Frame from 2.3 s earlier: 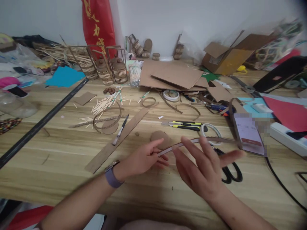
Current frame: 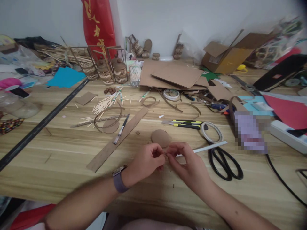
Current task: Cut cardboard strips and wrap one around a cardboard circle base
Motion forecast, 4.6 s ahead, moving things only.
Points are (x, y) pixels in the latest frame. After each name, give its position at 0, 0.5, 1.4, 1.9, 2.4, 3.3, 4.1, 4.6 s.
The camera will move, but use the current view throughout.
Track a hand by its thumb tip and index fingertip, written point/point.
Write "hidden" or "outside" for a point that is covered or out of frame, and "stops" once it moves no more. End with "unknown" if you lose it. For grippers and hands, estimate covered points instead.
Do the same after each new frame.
narrow corrugated cardboard strip: (199, 150) (195, 144) (192, 141) (193, 141) (200, 150) (187, 153) (170, 138) (162, 131)
white tape backing strip: hidden hidden hidden hidden (172, 150) (170, 148) (186, 144) (189, 140)
left hand: (165, 158)/(163, 159) (164, 160)/(163, 162) (164, 160)/(163, 161) (165, 159)/(164, 160) (163, 157)/(162, 158) (163, 145)/(164, 143) (140, 121)/(141, 124) (131, 115)/(131, 118)
right hand: (170, 154)/(170, 148) (169, 154)/(171, 153) (169, 153)/(171, 154) (171, 155)/(170, 154) (176, 148)/(175, 149) (173, 148)/(172, 144) (202, 133)/(207, 142) (187, 142)/(185, 146)

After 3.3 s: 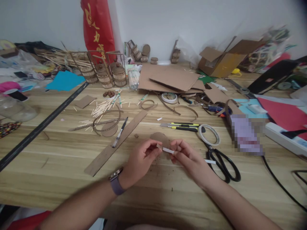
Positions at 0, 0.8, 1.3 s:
narrow corrugated cardboard strip: (185, 155) (168, 141) (160, 134)
white tape backing strip: (168, 151) (184, 146) (186, 143)
left hand: (161, 148)/(162, 145) (139, 124)/(139, 127) (130, 119)/(130, 122)
right hand: (171, 151)/(169, 147) (198, 136)/(204, 144) (185, 145)/(183, 148)

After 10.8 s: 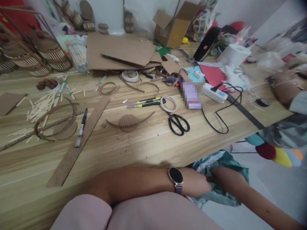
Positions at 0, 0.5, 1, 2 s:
green plastic bag: (222, 176) (229, 185) (226, 183) (218, 182)
left hand: (200, 188)/(199, 192) (200, 190)/(201, 191) (194, 197)/(192, 198) (196, 199)/(194, 196)
right hand: (209, 178)/(212, 183) (211, 208)/(210, 218) (208, 191)/(217, 202) (211, 173)/(216, 180)

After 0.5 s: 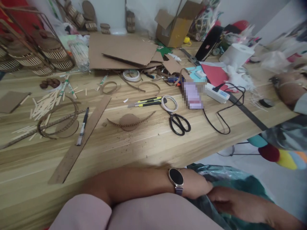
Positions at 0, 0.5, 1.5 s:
green plastic bag: (230, 185) (227, 184) (219, 183)
left hand: (200, 191)/(201, 191) (194, 197)/(192, 198) (197, 199)/(194, 197)
right hand: (211, 208)/(210, 218) (208, 192)/(218, 203) (212, 174)/(217, 181)

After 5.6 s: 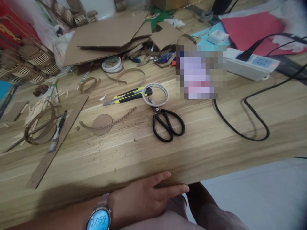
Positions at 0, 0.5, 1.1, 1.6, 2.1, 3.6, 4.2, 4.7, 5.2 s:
narrow corrugated cardboard strip: (108, 127) (108, 127) (114, 122) (117, 119) (111, 127) (135, 121) (138, 117) (142, 115) (143, 114)
cardboard circle: (43, 134) (43, 134) (43, 134) (43, 134) (43, 134) (52, 129) (35, 135) (77, 126) (85, 135)
left hand: (164, 199)/(162, 201) (170, 212)/(164, 207) (96, 129)/(97, 131) (87, 132)/(91, 123) (77, 141)/(82, 127) (57, 130)/(53, 135) (27, 133)/(43, 127) (75, 128)/(82, 117) (87, 138)/(93, 127)

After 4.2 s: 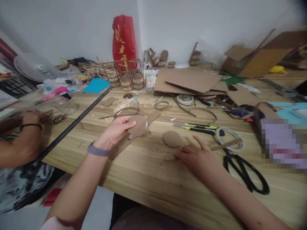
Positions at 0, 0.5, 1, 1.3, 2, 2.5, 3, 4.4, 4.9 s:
narrow corrugated cardboard strip: (209, 150) (211, 150) (215, 150) (215, 151) (215, 151) (215, 152) (216, 152) (220, 153) (219, 153)
cardboard circle: (137, 125) (165, 133) (171, 143) (171, 145) (172, 147) (172, 147) (171, 145) (176, 149) (177, 150)
left hand: (139, 123)/(139, 122) (165, 135)/(166, 128) (169, 146)/(175, 140) (167, 147)/(175, 142) (167, 149)/(176, 145) (167, 149)/(176, 145) (167, 146)/(171, 143) (169, 150)/(174, 149) (169, 151)/(174, 150)
right hand: (182, 154)/(178, 158) (184, 152)/(182, 155) (184, 153)/(183, 156) (184, 153)/(185, 157) (185, 154)/(186, 158) (184, 153)/(186, 158) (183, 154)/(182, 156) (185, 152)/(186, 155) (185, 152)/(186, 156)

